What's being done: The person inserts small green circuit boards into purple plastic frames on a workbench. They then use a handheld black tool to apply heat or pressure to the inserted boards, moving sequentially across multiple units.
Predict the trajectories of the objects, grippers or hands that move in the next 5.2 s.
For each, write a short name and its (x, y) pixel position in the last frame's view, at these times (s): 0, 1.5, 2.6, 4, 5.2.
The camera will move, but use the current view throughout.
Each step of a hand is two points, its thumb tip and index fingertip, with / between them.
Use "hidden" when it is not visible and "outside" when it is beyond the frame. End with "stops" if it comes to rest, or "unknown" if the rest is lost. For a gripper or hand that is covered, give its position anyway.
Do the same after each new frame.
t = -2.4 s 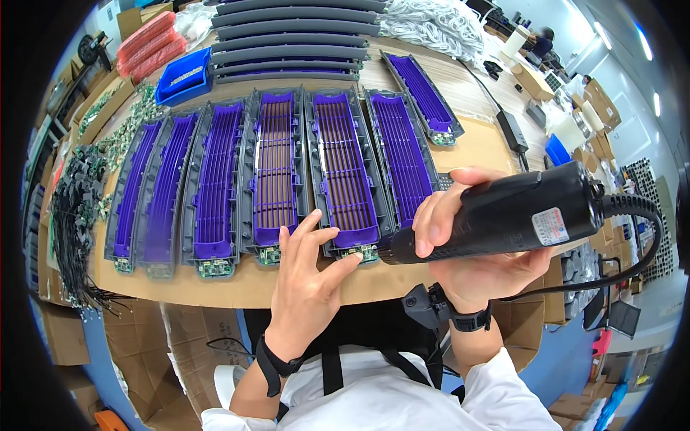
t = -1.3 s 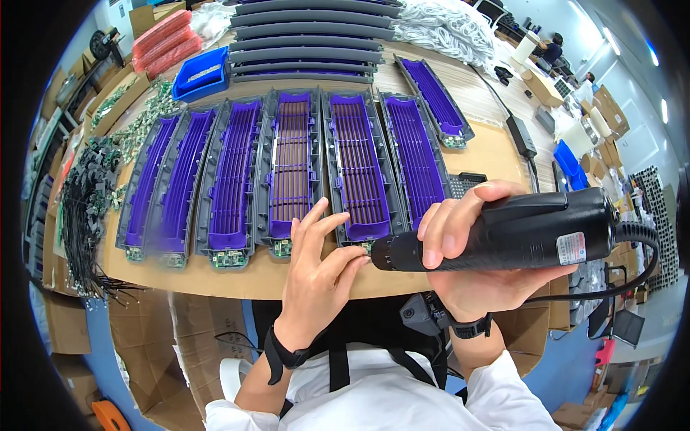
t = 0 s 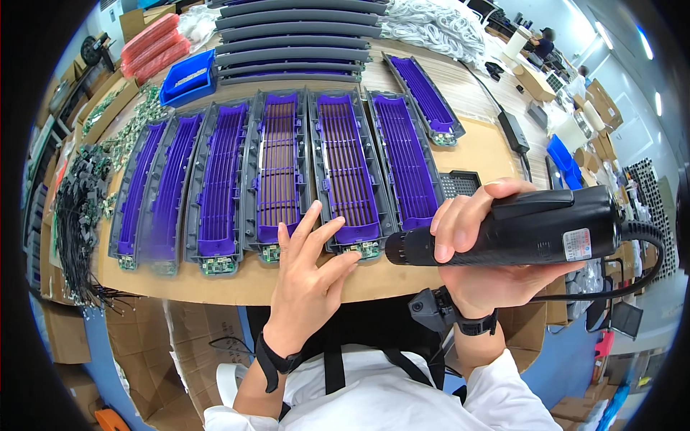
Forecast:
black electric screwdriver: (515, 228) (498, 220) (496, 220) (536, 216) (564, 210)
left hand: (346, 267)/(356, 260) (344, 267)/(358, 260) (344, 268)/(357, 260) (343, 265)/(355, 259) (334, 266)/(333, 270)
right hand: (592, 280)/(496, 177) (580, 256)/(469, 170) (578, 259)/(462, 174) (609, 274)/(512, 174) (530, 193)/(535, 180)

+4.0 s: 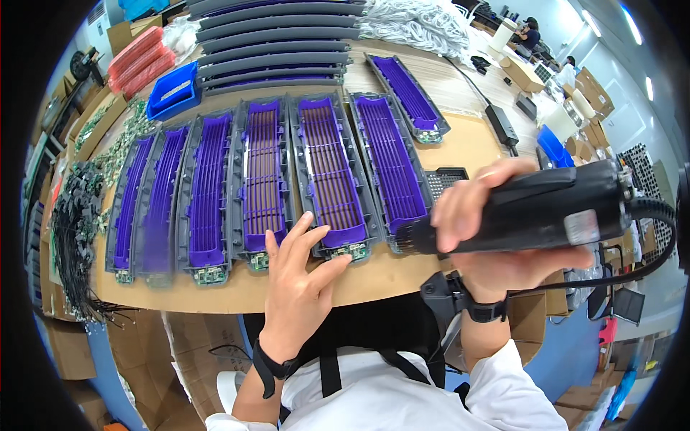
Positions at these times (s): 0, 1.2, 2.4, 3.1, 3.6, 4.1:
black electric screwdriver: (523, 212) (555, 202) (466, 225) (435, 216) (428, 195) (544, 245)
left hand: (332, 270)/(344, 263) (323, 271)/(323, 275) (336, 272)/(338, 269) (337, 272)/(338, 269) (336, 271)/(336, 272) (336, 268)/(337, 248)
right hand: (604, 268)/(494, 169) (518, 187)/(523, 172) (398, 226)/(413, 168) (368, 219)/(385, 170) (317, 224)/(347, 191) (513, 273)/(502, 161)

